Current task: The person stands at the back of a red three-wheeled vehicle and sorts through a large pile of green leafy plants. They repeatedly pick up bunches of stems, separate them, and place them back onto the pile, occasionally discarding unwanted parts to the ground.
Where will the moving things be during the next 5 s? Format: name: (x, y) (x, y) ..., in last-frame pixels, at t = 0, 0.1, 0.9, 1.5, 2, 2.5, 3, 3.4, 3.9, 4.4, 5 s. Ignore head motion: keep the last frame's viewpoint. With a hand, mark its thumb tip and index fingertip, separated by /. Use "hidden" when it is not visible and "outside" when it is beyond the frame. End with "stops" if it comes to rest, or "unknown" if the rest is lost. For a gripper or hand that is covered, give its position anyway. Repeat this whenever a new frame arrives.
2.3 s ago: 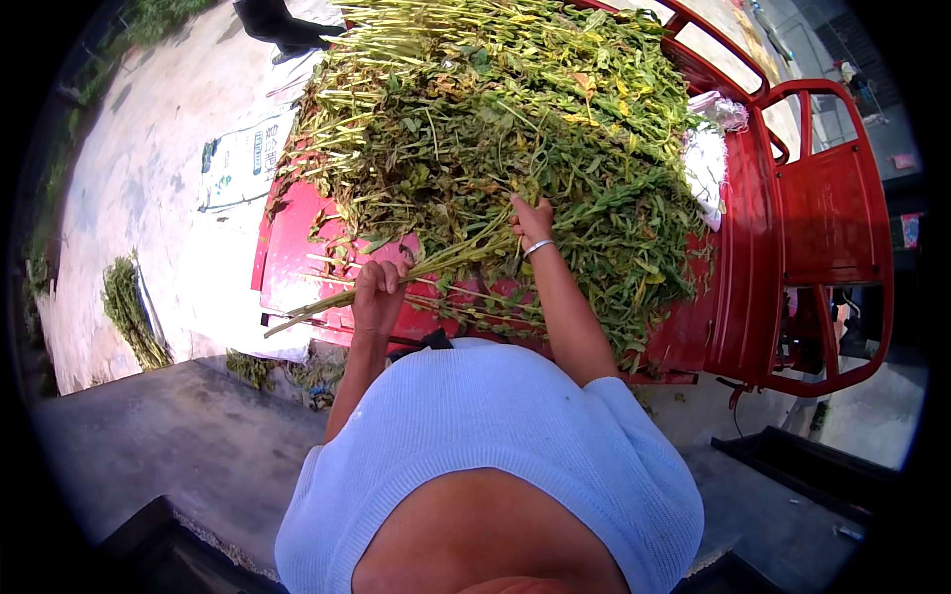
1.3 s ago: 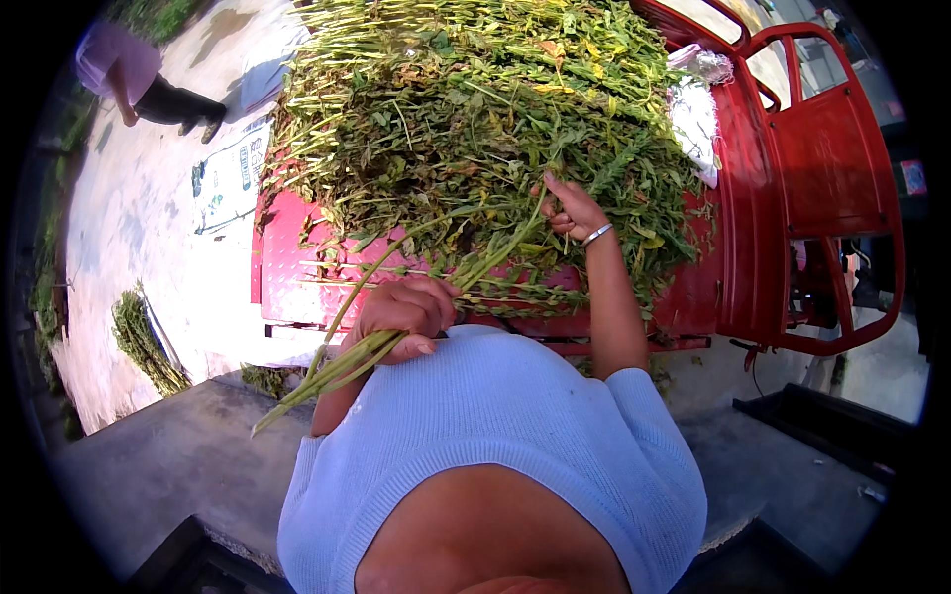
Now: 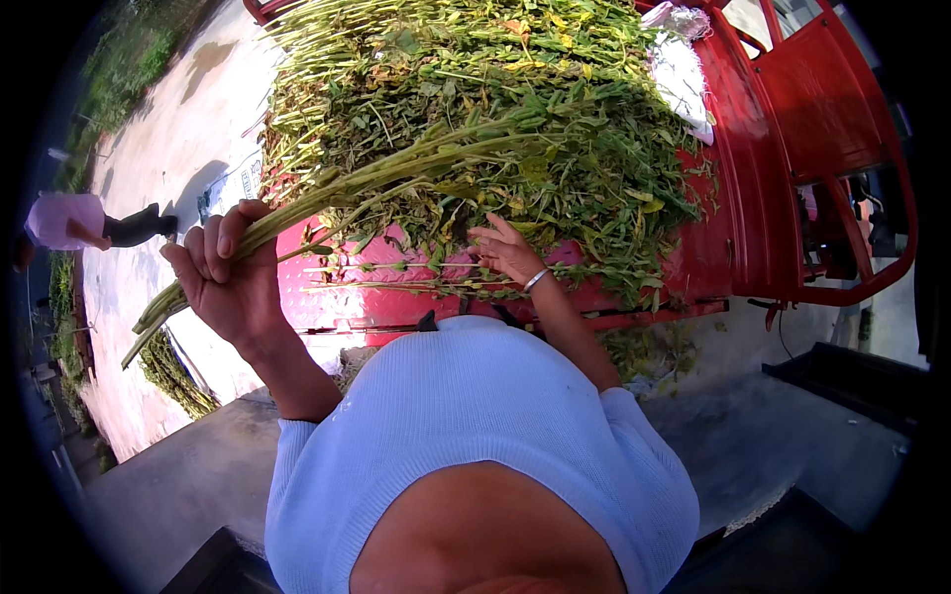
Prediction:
bunch of green sesame stalks: (409, 163) (390, 196) (456, 288) (460, 281) stops
bunch of thin green sesame stalks: hidden hidden hidden hidden (408, 91) (419, 122) (431, 137) (414, 153) (427, 167) (427, 156) (448, 198)
left hand: (168, 243)/(206, 284) (148, 290)/(184, 329) (341, 276)/(352, 280) (376, 275)/(367, 279) (379, 245)/(383, 249) (356, 171)/(361, 169) (328, 148)/(339, 146) (314, 172)/(329, 158) (356, 174)/(365, 165) (337, 164)/(351, 154) (361, 213)/(375, 209)
right hand: (487, 241)/(492, 214) (483, 190)/(478, 145) (521, 279)/(509, 290) (512, 169)/(520, 159) (470, 91)/(464, 79) (539, 142)/(543, 139) (542, 126)/(535, 124) (505, 145)/(497, 131) (478, 69)/(463, 55) (503, 127)/(507, 111) (546, 87)/(554, 98)

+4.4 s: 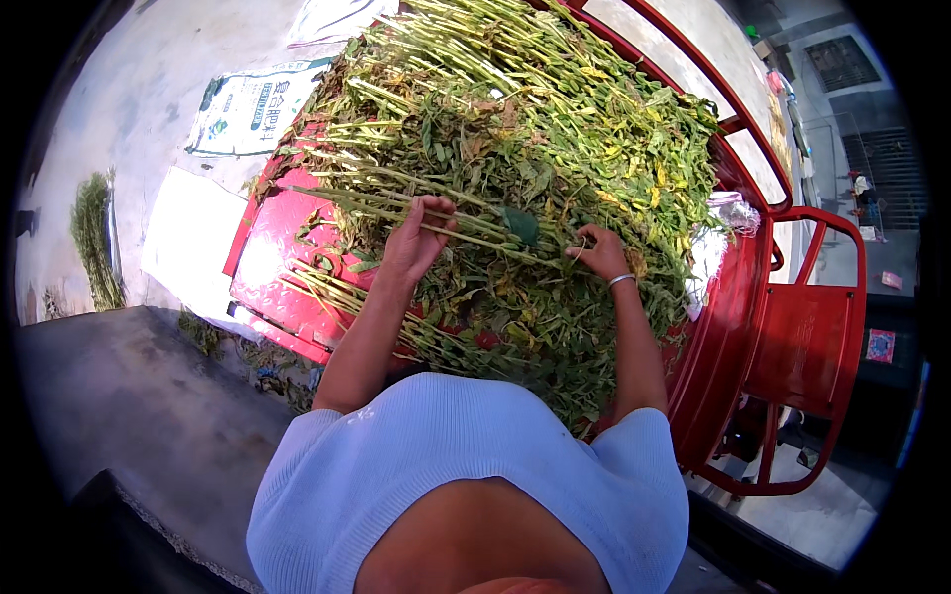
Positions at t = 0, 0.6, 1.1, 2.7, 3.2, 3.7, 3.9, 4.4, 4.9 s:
bunch of thin green sesame stalks: (498, 245) (492, 292) (474, 311) (486, 404) (492, 333) (472, 320) (470, 323) (496, 325) (519, 342)
left hand: (414, 201)/(432, 198) (402, 258)/(418, 262) (399, 285)/(413, 283) (474, 414)/(462, 408) (409, 292)/(413, 313) (407, 290)/(419, 294) (413, 296)/(423, 284) (448, 331)/(459, 291) (441, 340)/(448, 346)
right hand: (570, 252)/(581, 238) (629, 246)/(625, 254) (506, 274)/(514, 260) (393, 361)/(376, 351) (637, 423)/(641, 415) (570, 258)/(570, 243) (577, 261)/(575, 246) (573, 308)/(568, 295) (530, 353)/(531, 329)

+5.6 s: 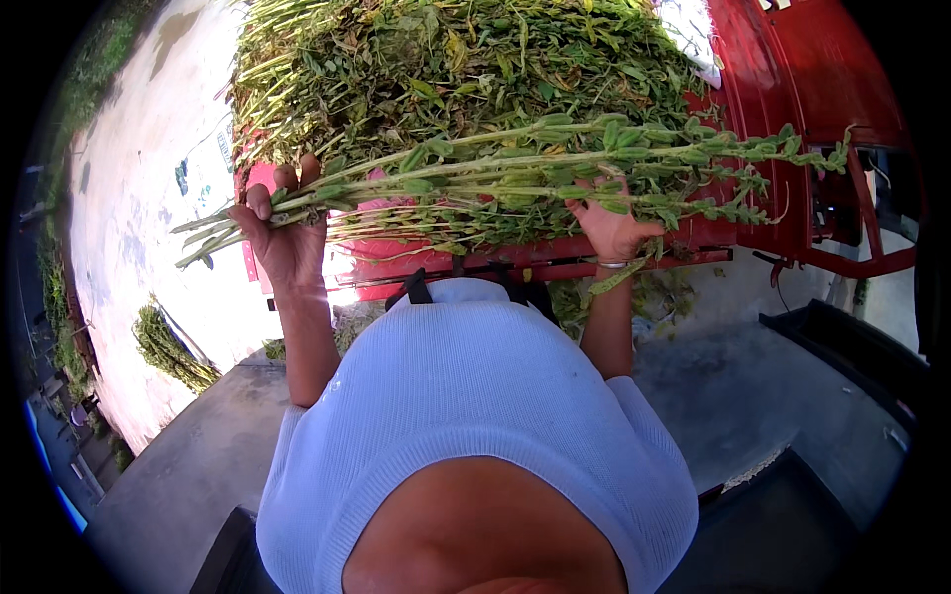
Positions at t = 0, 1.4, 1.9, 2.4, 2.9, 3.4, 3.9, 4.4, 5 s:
bunch of thin green sesame stalks: (490, 171) (450, 222) stops
bunch of thick leafy sesame stalks: hidden hidden (382, 27) (363, 36) (364, 72) (376, 100) (408, 120) (396, 136) (389, 142)
left hand: (231, 213)/(265, 220) (349, 247)/(338, 264) (344, 210)/(340, 214) (341, 161)/(334, 158) (311, 156)/(327, 153) (277, 133)/(293, 110) (312, 155)/(321, 148) (333, 167)/(337, 149) (328, 157)/(339, 143)
right hand: (653, 228)/(611, 163) (469, 45)/(473, 15) (455, 44)/(451, 22) (482, 47)/(470, 24) (430, 39)/(426, 23) (467, 60)/(466, 58) (496, 114)/(492, 78) (410, 100)/(391, 81) (403, 125)/(400, 111)

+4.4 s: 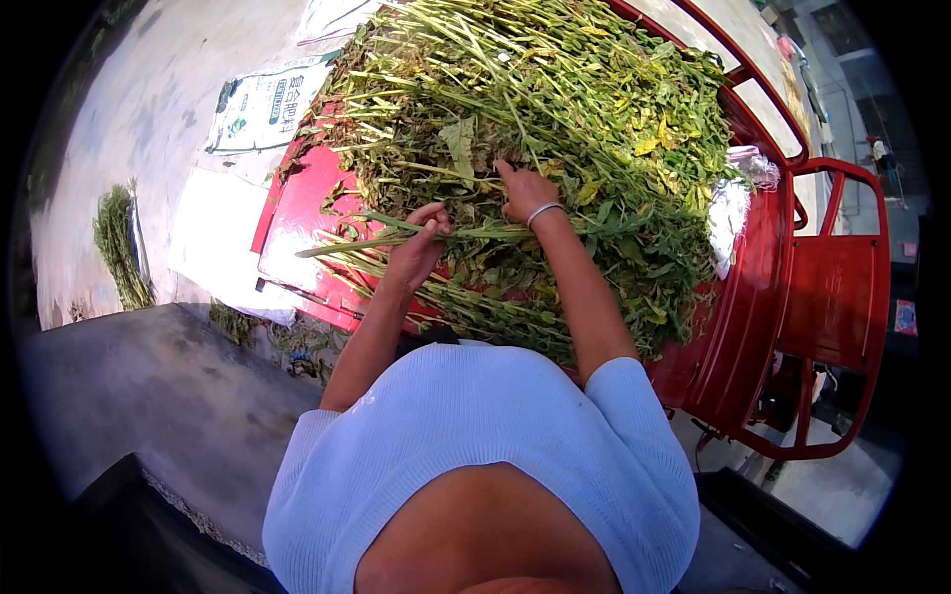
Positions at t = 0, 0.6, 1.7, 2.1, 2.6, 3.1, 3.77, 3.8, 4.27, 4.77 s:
bunch of thick leafy sesame stalks: (498, 232) (495, 237) (515, 262) (524, 245) (538, 253) (550, 251) (543, 236) (546, 238) (558, 290) (576, 330)
handful of yellow leaves: hidden hidden (527, 258) (498, 324) (529, 323) hidden hidden hidden hidden hidden
left hand: (430, 224)/(439, 208) (440, 218)/(455, 211) (464, 290)/(470, 281) (444, 241)/(448, 231) (439, 246)/(449, 236) (431, 223)/(451, 221) (422, 186)/(443, 183) (423, 195)/(444, 188) (459, 321)/(447, 303) (507, 377)/(484, 347)
right hand: (509, 197)/(503, 171) (510, 227)/(514, 214) (535, 233)/(566, 214) (498, 320)/(507, 299) (527, 330)/(526, 322) (572, 339)/(600, 320) (585, 283)/(586, 265) (580, 281)/(581, 264) (635, 275)/(665, 259) (592, 288)/(609, 239)

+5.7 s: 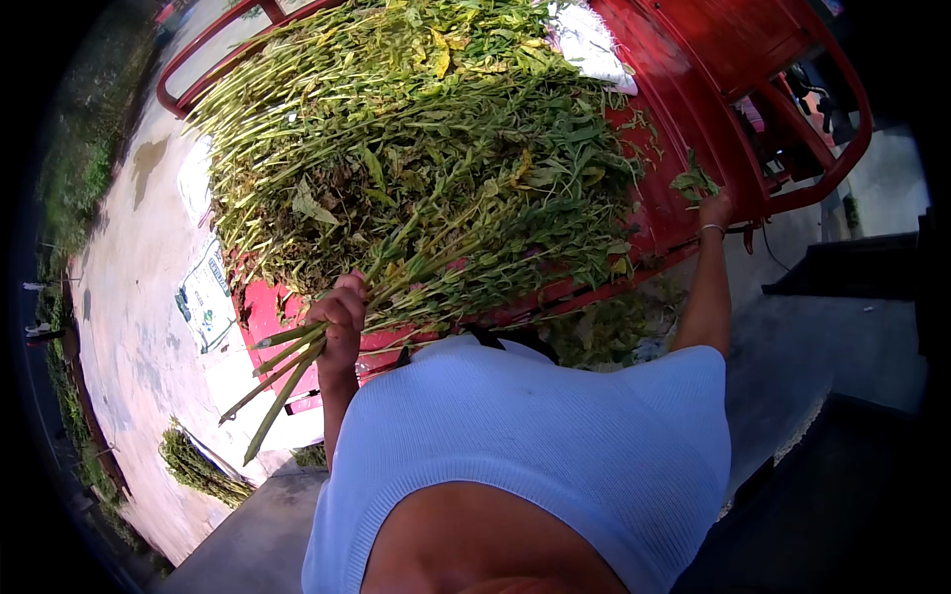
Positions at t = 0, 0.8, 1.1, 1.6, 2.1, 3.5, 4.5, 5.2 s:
bunch of thick leafy sesame stalks: (431, 252) (408, 248) (405, 259) (403, 212) (404, 210) (418, 226) (424, 246) (397, 257)
left hand: (369, 290)/(345, 305) (381, 326)/(379, 335) (358, 324)/(379, 332) (242, 319)/(273, 322) (218, 303)/(252, 309) (298, 274)/(322, 273) (317, 284)/(334, 291) (314, 280)/(322, 260)
right hand: (704, 197)/(709, 194) (554, 182)/(558, 168) (549, 158)/(559, 153) (665, 178)/(673, 172) (514, 168)/(468, 170) (486, 185)/(500, 185) (610, 261)/(619, 239) (478, 155)/(460, 143)

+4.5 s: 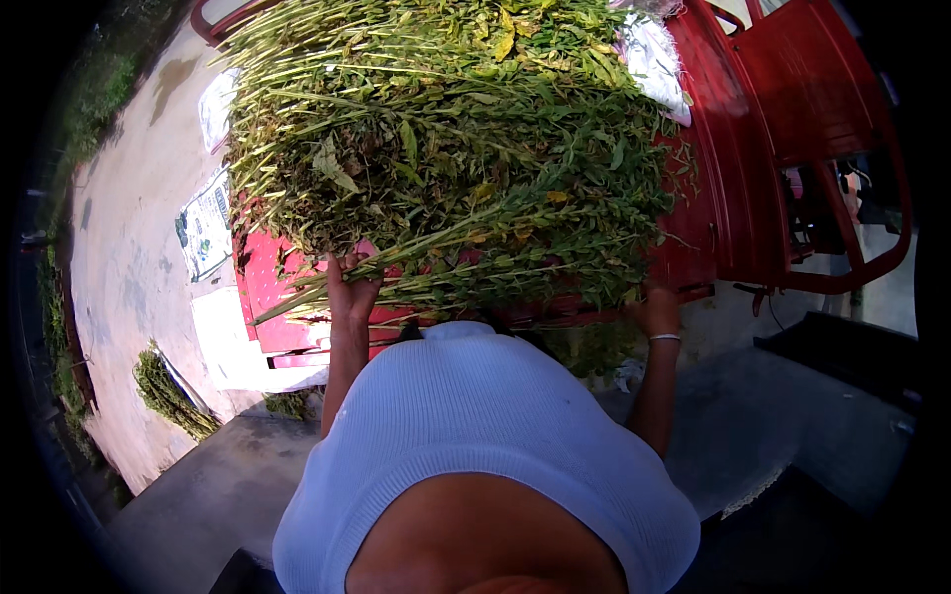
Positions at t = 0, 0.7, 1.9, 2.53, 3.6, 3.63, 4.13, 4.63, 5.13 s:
bunch of thick leafy sesame stalks: (446, 238) (417, 247) (387, 287) (427, 297) (441, 288) (441, 288) (441, 288) (441, 288) hidden
long green sesame stalks with pods: hidden hidden hidden hidden (372, 114) (372, 116) (372, 172) (426, 213) (430, 281)
left hand: (327, 254)/(343, 265) (324, 251)/(337, 231) (237, 309)/(268, 290) (333, 302)/(351, 294) (383, 315)/(370, 290) (382, 313)/(368, 288) (274, 220)/(293, 217) (304, 215)/(326, 189) (315, 288)/(332, 278)
right hand: (625, 296)/(640, 277) (524, 156)/(508, 138) (497, 286)/(473, 232) (464, 304)/(463, 282) (458, 116)/(445, 97) (460, 115)/(447, 96) (487, 188)/(469, 160) (558, 235)/(545, 206) (524, 287)/(495, 250)

